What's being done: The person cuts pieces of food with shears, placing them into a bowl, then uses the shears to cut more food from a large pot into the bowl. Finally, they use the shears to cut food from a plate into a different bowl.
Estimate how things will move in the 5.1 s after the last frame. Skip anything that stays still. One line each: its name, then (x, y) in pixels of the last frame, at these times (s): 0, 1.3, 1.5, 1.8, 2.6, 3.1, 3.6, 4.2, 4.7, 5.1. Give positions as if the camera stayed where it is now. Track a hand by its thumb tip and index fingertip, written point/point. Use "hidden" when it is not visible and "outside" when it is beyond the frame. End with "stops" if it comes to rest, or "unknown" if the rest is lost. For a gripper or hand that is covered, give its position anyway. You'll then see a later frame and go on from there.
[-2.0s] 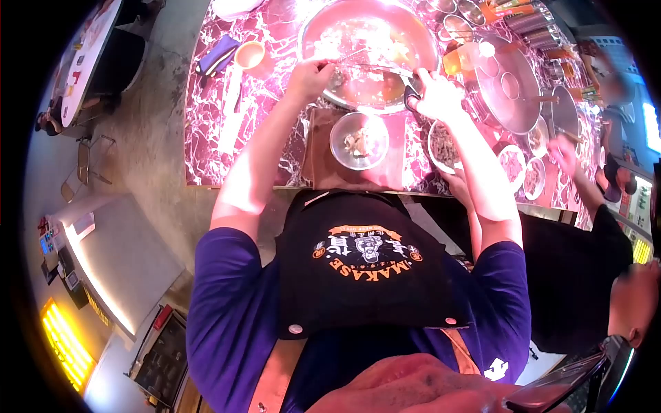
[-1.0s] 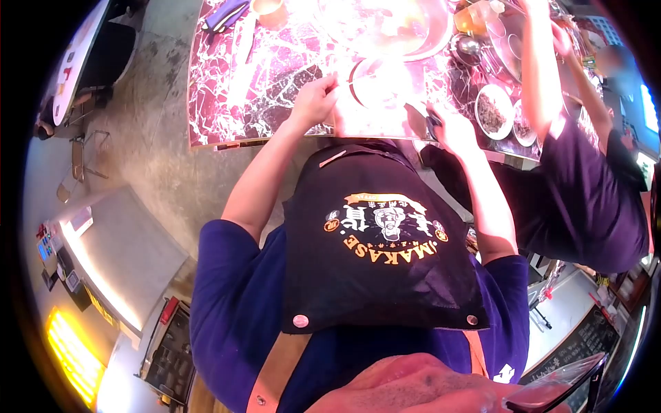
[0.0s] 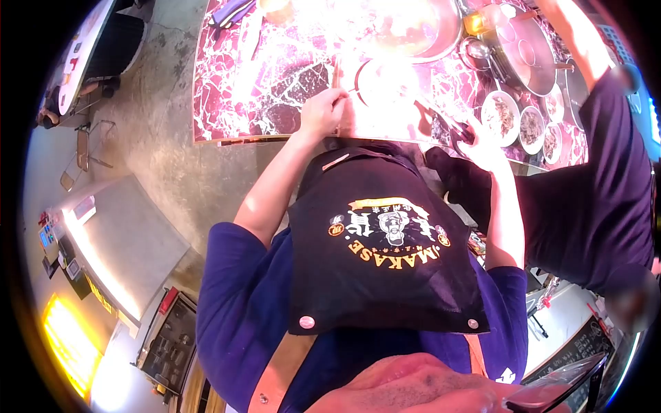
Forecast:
black-handled kitchen shears: (446, 121) (427, 114) (423, 108) (433, 103) (435, 47) (410, 6) (408, 3) (412, 6) (418, 8) (425, 58)
thin two-pronged metal fork: (353, 92) (360, 99) (359, 95) (354, 88) outside (381, 1) outside outside outside (362, 50)
left hand: (343, 99)/(345, 95) (351, 102)/(352, 99) (344, 102)/(345, 99) (330, 99)/(332, 97) outside (371, 6)/(371, 6) (365, 0)/(366, 2) outside outside (353, 51)/(355, 57)
right hand: (457, 142)/(454, 119) (436, 130)/(434, 109) (435, 126)/(429, 104) (449, 123)/(441, 105) (451, 67)/(448, 53) (418, 19)/(426, 11) (416, 16)/(421, 6) (420, 19)/(425, 8) (427, 25)/(430, 12) (440, 85)/(443, 56)

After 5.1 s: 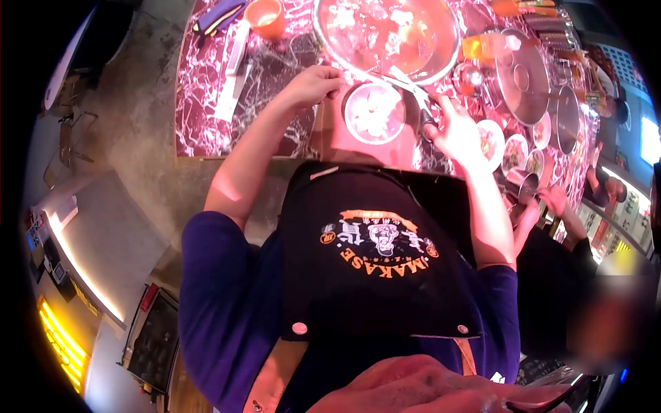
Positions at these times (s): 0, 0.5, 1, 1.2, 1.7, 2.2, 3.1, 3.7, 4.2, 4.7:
black-handled kitchen shears: (418, 96) (409, 137) (413, 136) (414, 135) (430, 129) (415, 58) (388, 4) (406, 0) (438, 77) (406, 138)
thin two-pronged metal fork: (353, 80) (341, 126) (345, 123) (350, 121) (332, 110) (339, 62) (348, 4) outside (374, 52) (352, 122)
left hand: (343, 80)/(345, 87) (343, 132)/(348, 134) (332, 130)/(331, 135) (338, 134)/(337, 139) (309, 128)/(311, 126) (333, 20)/(326, 19) (334, 12)/(332, 13) (351, 0)/outside (354, 64)/(358, 57) (335, 130)/(341, 124)
right hand: (429, 126)/(437, 95) (434, 165)/(430, 139) (434, 165)/(433, 138) (436, 162)/(434, 136) (454, 154)/(448, 134) (431, 80)/(430, 65) (400, 16)/(399, 11) (426, 18)/(420, 4) (452, 109)/(462, 79) (430, 159)/(423, 140)

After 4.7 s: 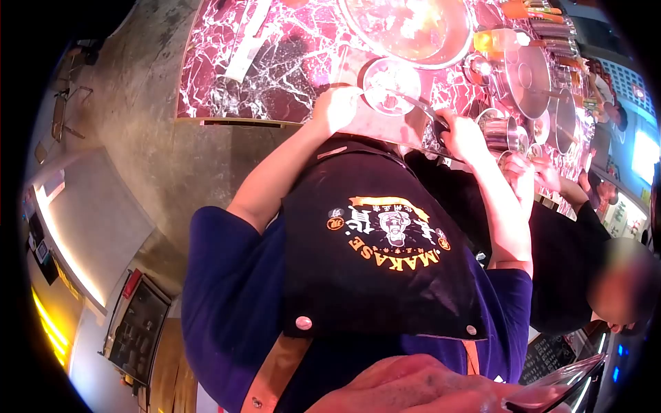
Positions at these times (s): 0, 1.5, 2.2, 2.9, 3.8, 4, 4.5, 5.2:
black-handled kitchen shears: (424, 109) (432, 109) (433, 100) (435, 33) (422, 20) (419, 28) (428, 26) (436, 33)
thin two-pronged metal fork: (370, 91) (373, 89) (372, 90) (365, 17) outside outside (381, 2) (389, 12)
left hand: (353, 97)/(359, 92) (362, 99)/(366, 97) (357, 98)/(361, 103) (351, 25)/(351, 24) (368, 8)/(365, 10) (367, 9)/(364, 11) (368, 10)/(365, 11) (377, 24)/(378, 26)
right hand: (447, 132)/(440, 113) (444, 134)/(446, 110) (463, 132)/(456, 105) (452, 53)/(451, 36) (434, 33)/(436, 21) (428, 37)/(432, 28) (436, 40)/(440, 28) (449, 52)/(449, 35)

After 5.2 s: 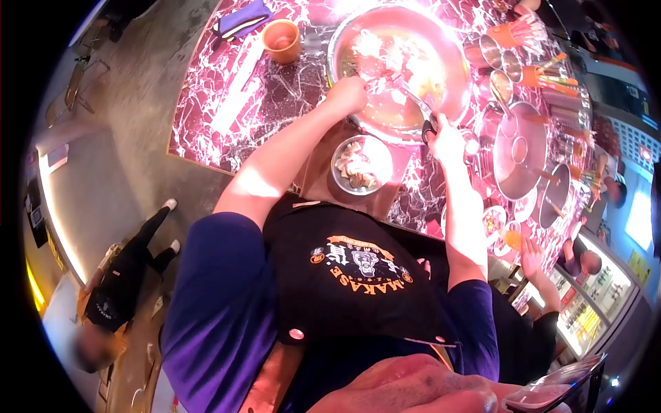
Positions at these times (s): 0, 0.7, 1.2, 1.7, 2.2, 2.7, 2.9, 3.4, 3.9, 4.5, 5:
black-handled kitchen shears: (422, 109) (403, 201) (425, 132) (383, 81) (397, 74) (424, 99) (405, 118) (431, 98) (440, 122) (419, 140) (408, 152)
thin two-pronged metal fork: (377, 80) (328, 171) (316, 133) (315, 136) (309, 131) (308, 132) (307, 132) (316, 132) (317, 133) (318, 131) (322, 136)
left hand: (361, 94)/(363, 93) (311, 180)/(314, 175) (301, 150)/(301, 144) (304, 153)/(306, 148) (295, 148)/(296, 143) (294, 151)/(296, 145) (294, 152)/(295, 145) (302, 151)/(303, 145) (303, 150)/(304, 144) (304, 149)/(306, 143) (312, 154)/(314, 152)
right hand: (431, 132)/(436, 112) (416, 236)/(425, 208) (438, 158)/(440, 136) (395, 102)/(395, 87) (400, 86)/(400, 76) (428, 108)/(429, 104) (405, 128)/(408, 120) (431, 105)/(440, 96) (446, 134)/(455, 127) (430, 152)/(428, 137) (409, 177)/(417, 160)

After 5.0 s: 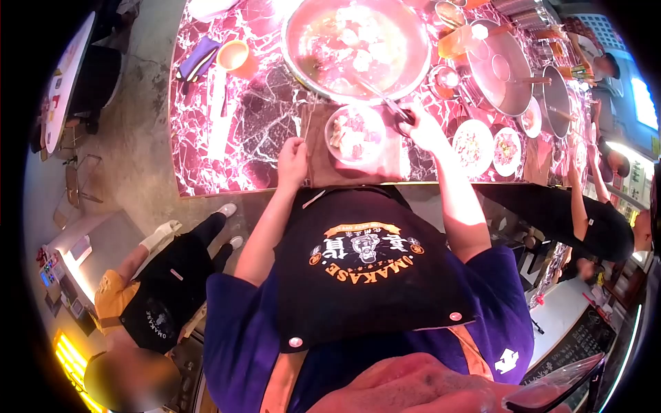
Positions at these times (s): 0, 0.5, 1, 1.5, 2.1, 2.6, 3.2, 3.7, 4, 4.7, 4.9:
black-handled kitchen shears: (389, 104) (413, 185) (429, 287) (393, 381) (429, 352) (464, 316) (482, 257) (510, 272) (508, 266) (513, 259) hidden
thin two-pronged metal fork: (307, 124) (356, 151) (413, 210) (417, 235) (420, 259) (432, 242) (476, 229) (514, 227) (529, 208) (549, 203) (542, 200)
empty stainless steel bowl: hidden hidden hidden hidden hidden (446, 307) (470, 253) (506, 246) (523, 226) (544, 213) (538, 214)
left hand: (304, 143)/(306, 141) (345, 165)/(346, 164) (392, 218)/(392, 218) (418, 295)/(417, 292) (406, 265)/(404, 262) (415, 250)/(412, 248) (466, 242)/(458, 243) (502, 238)/(498, 239) (518, 221)/(515, 223) (544, 204)/(544, 200) (537, 209)/(534, 207)
right hand: (400, 126)/(401, 108) (408, 212)/(419, 192) (409, 295)/(422, 295) (384, 370)/(388, 379) (402, 389)/(406, 396) (453, 319)/(465, 315) (471, 271)/(483, 262) (503, 281)/(513, 273) (500, 276)/(507, 269) (510, 269)/(509, 265) (512, 261)/(509, 258)

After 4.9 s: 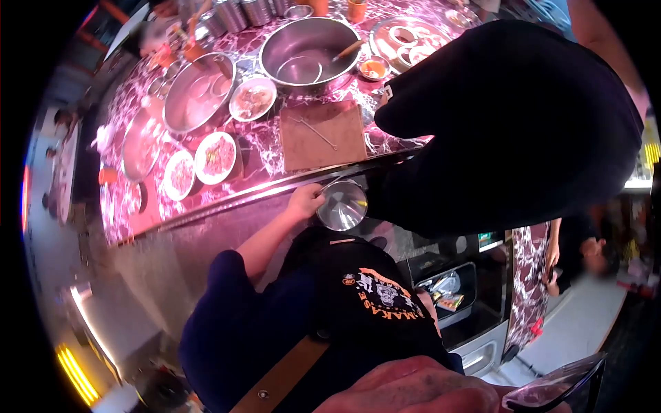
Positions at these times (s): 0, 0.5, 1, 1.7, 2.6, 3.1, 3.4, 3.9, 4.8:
black-handled kitchen shears: hidden hidden hidden (407, 268) (414, 288) (404, 290) hidden hidden hidden
thin two-pronged metal fork: (337, 180) (320, 222) (284, 258) (277, 260) (295, 249) (288, 245) (284, 244) (287, 250) (288, 259)
empty stainless steel bowl: (342, 204) (350, 242) (315, 268) (308, 266) (324, 263) (314, 263) (315, 256) (318, 261) (318, 268)
left hand: (325, 198)/(322, 196) (327, 247)/(325, 252) (298, 277)/(299, 283) (293, 278)/(294, 279) (304, 268)/(304, 273) (295, 270)/(295, 274) (296, 264)/(297, 268) (299, 269)/(299, 275) (301, 276)/(300, 282)
right hand: (412, 293)/(411, 290) (429, 277)/(431, 283) (415, 284)/(414, 282) (406, 280)/(408, 278) (408, 311)/(408, 308) (402, 300)/(399, 303) (402, 309)/(402, 313) (407, 309)/(406, 312) (412, 306)/(413, 307)

